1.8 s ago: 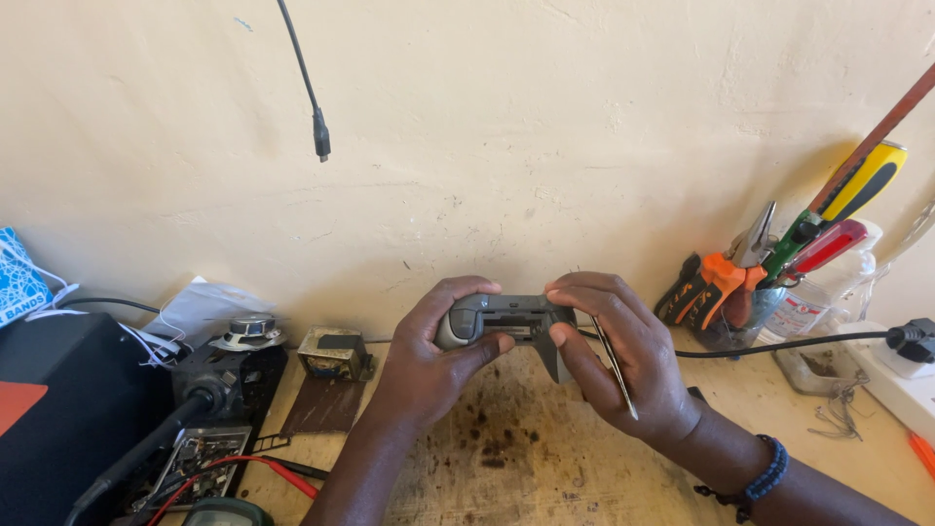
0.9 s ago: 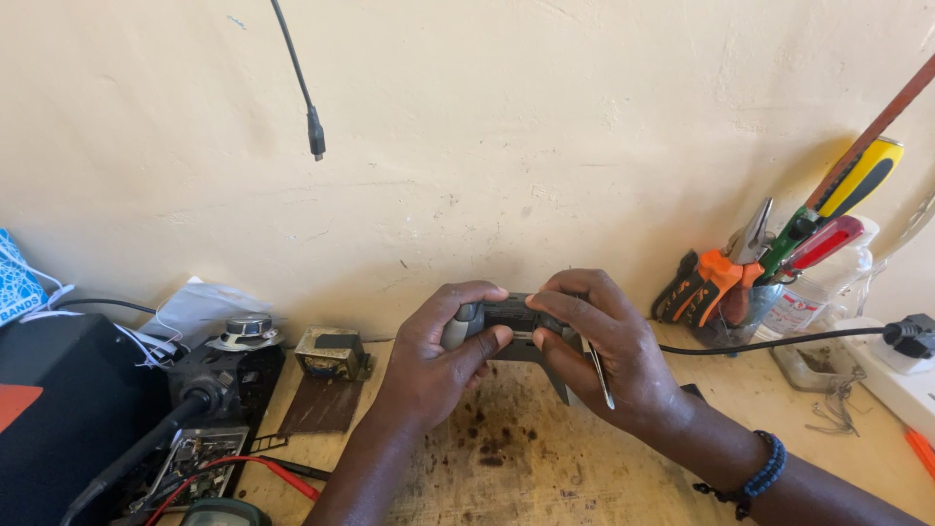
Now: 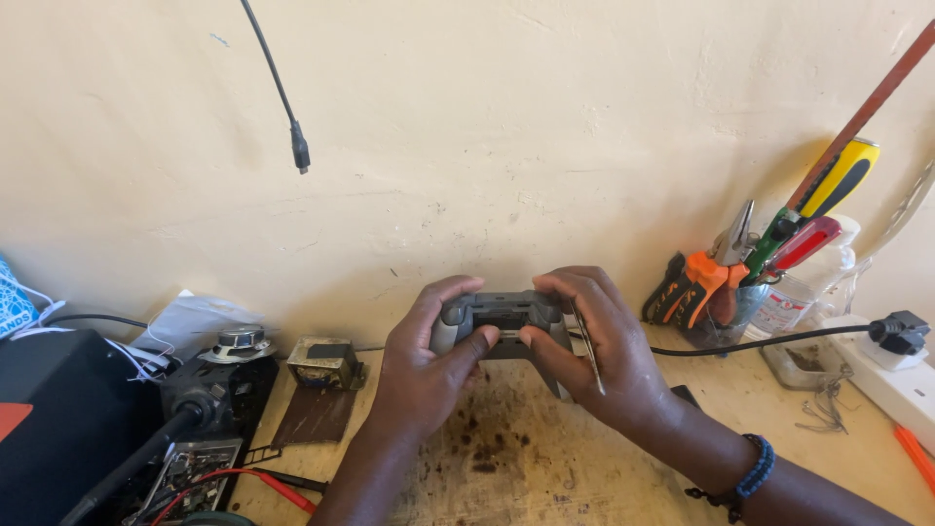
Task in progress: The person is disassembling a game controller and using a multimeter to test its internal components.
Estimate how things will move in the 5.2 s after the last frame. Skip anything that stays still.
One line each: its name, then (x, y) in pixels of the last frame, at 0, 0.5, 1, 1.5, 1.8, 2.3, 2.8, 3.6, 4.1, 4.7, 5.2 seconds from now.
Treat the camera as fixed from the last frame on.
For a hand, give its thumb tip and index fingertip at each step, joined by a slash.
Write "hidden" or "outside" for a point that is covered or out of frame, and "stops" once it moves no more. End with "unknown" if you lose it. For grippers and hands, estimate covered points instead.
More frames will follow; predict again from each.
gray game controller: (503, 320) (485, 308) (491, 310) (488, 307) (489, 303) (489, 312) (492, 318) (484, 321) (476, 316) (469, 301) (475, 322)
metal tweezers: (589, 349) (588, 349) (600, 330) (606, 340) (603, 339) (596, 356) (594, 363) (641, 282) (647, 300) (589, 343) (588, 366)
left hand: (492, 331)/(484, 284) (473, 317)/(461, 277) (476, 316)/(471, 263) (455, 310)/(457, 266) (475, 329)/(460, 259) (474, 337)/(473, 296) (475, 335)/(481, 294) (472, 338)/(476, 297) (465, 331)/(463, 286) (455, 308)/(452, 282) (412, 281)/(471, 308)
right hand: (530, 333)/(535, 284) (532, 329)/(531, 274) (548, 311)/(529, 273) (548, 319)/(540, 263) (549, 324)/(541, 270) (539, 334)/(537, 285) (538, 338)/(540, 293) (581, 280)/(551, 271) (571, 297)/(558, 299) (530, 313)/(512, 285) (531, 326)/(518, 295)

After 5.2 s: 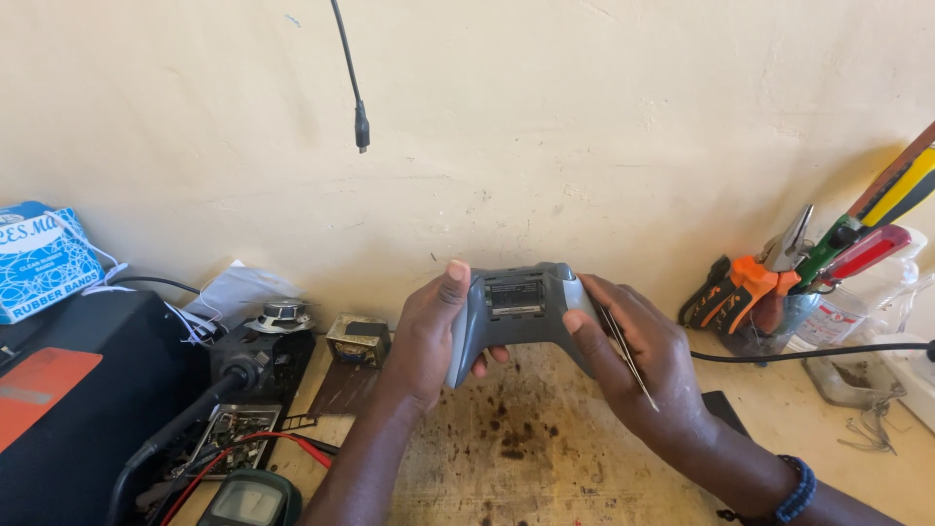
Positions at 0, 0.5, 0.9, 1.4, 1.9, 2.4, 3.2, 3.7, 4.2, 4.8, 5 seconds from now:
gray game controller: (516, 307) (516, 311) (519, 310) (519, 309) (517, 311) (512, 315) (513, 319) (511, 322) (510, 328) (510, 325) (510, 303)
metal tweezers: (628, 358) (632, 371) (629, 360) (630, 365) (636, 392) (631, 398) (639, 398) (644, 404) (647, 414) (648, 412) (647, 362)
left hand: (458, 262)/(509, 295) (451, 264)/(510, 294) (465, 262)/(501, 298) (465, 267)/(510, 279) (446, 272)/(507, 274) (438, 269)/(505, 276) (442, 264)/(513, 285) (443, 264)/(517, 291) (448, 265)/(524, 309) (448, 264)/(522, 306) (450, 253)/(499, 288)
right hand: (574, 314)/(559, 284) (571, 324)/(564, 288) (578, 314)/(558, 286) (579, 318)/(563, 285) (579, 344)/(595, 286) (574, 355)/(592, 290) (583, 359)/(592, 289) (590, 368)/(590, 290) (593, 384)/(588, 294) (593, 379)/(591, 292) (602, 307)/(585, 271)

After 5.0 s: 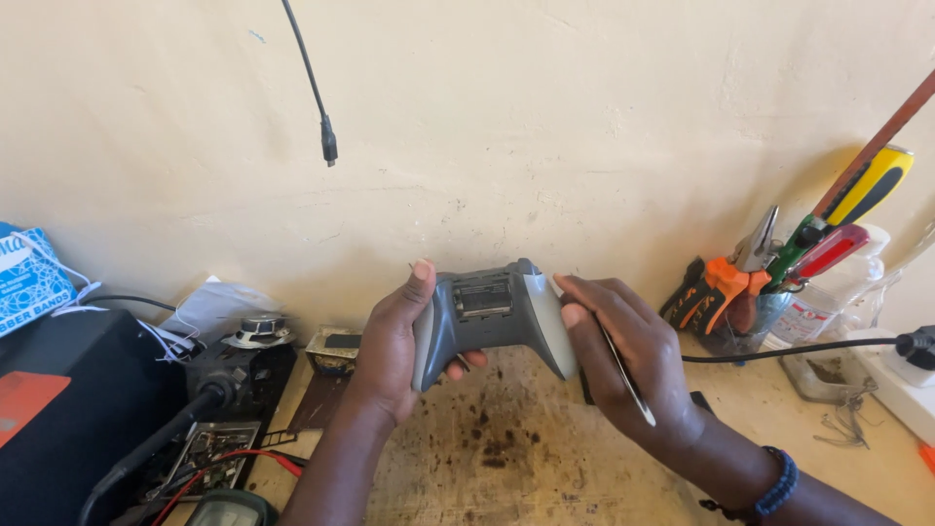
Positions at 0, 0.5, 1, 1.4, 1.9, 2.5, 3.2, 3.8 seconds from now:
metal tweezers: (619, 367) (616, 342) (600, 372) (639, 299) (615, 327) (617, 333) (629, 348) (627, 353)
black battery pack: (587, 389) (587, 389) (562, 367) (560, 302) (566, 306) (564, 300) (569, 313) (567, 320)
left hand: (424, 264)/(476, 296) (458, 274)/(462, 297) (452, 277)/(456, 283) (434, 271)/(453, 271) (436, 276)/(462, 302) (429, 272)/(457, 309) (414, 272)/(480, 294) (412, 276)/(479, 292)
right hand: (574, 313)/(558, 277) (578, 317)/(600, 323) (587, 376)/(596, 366) (579, 316)/(572, 311) (571, 319)/(562, 301) (568, 314)/(560, 293) (575, 320)/(568, 293) (572, 324)/(567, 296)

